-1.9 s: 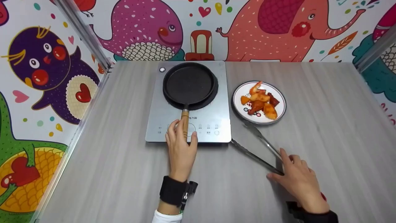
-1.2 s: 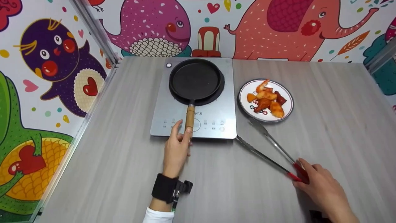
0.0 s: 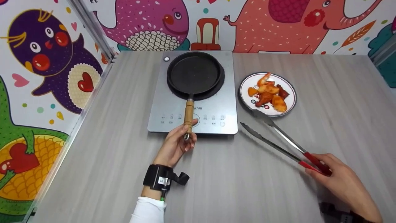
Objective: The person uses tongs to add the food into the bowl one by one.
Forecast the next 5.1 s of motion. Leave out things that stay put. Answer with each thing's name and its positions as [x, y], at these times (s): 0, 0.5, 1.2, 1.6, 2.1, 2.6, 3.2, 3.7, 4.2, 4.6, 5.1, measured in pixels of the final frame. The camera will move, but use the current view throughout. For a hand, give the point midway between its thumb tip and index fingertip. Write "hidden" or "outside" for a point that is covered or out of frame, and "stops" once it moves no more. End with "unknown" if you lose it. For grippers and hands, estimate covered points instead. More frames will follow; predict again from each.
metal tongs with red handles: [286, 145] [289, 141] [289, 132] [290, 112] [292, 102] [287, 104] [284, 106] [276, 105] [274, 105] [272, 105] [273, 108]
right hand: [307, 167] [309, 162] [309, 154] [312, 132] [312, 120] [306, 121] [302, 123] [297, 123] [291, 123] [289, 123] [291, 126]

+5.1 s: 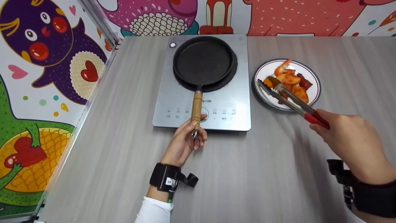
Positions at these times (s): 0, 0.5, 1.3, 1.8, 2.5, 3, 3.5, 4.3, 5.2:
metal tongs with red handles: [293, 103] [293, 103] [295, 90] [266, 79] [219, 79] [213, 84] [211, 87] [218, 82] [242, 77]
small orange food chunk: [267, 82] [267, 84] [265, 66] [240, 54] [194, 60] [186, 68] [185, 70] stops
right hand: [314, 124] [315, 125] [316, 112] [285, 101] [239, 98] [232, 101] [231, 103] [237, 99] [265, 95]

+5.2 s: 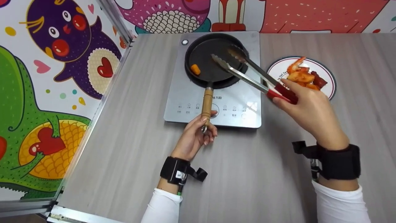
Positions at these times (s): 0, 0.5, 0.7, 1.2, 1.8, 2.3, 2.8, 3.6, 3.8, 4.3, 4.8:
metal tongs with red handles: [254, 74] [282, 73] [294, 72] [311, 73] [320, 76] [316, 77] [306, 77] [307, 83] [306, 83] [307, 82] [311, 75]
orange shrimp: [294, 66] [294, 66] [294, 66] [294, 66] [294, 66] [294, 66] [294, 66] [284, 68] [283, 68] [282, 71] [285, 63]
right hand: [277, 92] [304, 91] [317, 93] [332, 93] [336, 96] [331, 98] [320, 99] [326, 106] [325, 106] [324, 103] [328, 96]

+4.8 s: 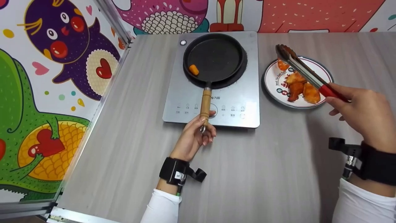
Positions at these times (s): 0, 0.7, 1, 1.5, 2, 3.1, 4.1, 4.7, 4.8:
metal tongs with red handles: [308, 74] [302, 64] [292, 63] [276, 66] [254, 73] [231, 82] [230, 87] [246, 70] [253, 65]
orange shrimp: [283, 63] [273, 49] [262, 48] [246, 52] [225, 59] [207, 72] [207, 73] stops
right hand: [326, 95] [321, 88] [310, 87] [296, 90] [274, 93] [253, 102] [252, 103] [277, 86] [283, 83]

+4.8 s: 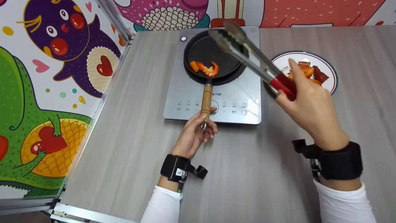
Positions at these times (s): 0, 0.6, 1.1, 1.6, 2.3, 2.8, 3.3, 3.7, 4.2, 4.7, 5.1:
metal tongs with red handles: [254, 61] [301, 42] [312, 44] [319, 64] [333, 73] [335, 84] [330, 87] [320, 89] [314, 87] [310, 86] [309, 81]
golden chicken wing: [305, 72] [305, 72] [305, 72] [305, 72] [305, 72] [305, 72] [305, 72] [305, 72] [291, 68] [289, 66] [290, 59]
right hand: [284, 79] [327, 74] [339, 76] [347, 95] [359, 97] [361, 104] [355, 107] [338, 110] [333, 106] [328, 107] [327, 102]

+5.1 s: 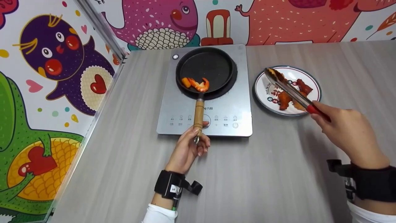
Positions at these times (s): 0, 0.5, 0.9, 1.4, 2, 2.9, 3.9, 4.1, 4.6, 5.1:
metal tongs with red handles: [295, 94] [295, 85] [296, 84] [283, 80] [260, 77] [223, 73] [205, 81] stops
golden chicken wing: [274, 74] [276, 61] [276, 59] [265, 54] [241, 53] [205, 57] [189, 68] [189, 68] stops
right hand: [312, 113] [313, 107] [310, 106] [298, 102] [274, 97] [237, 91] [219, 96] stops

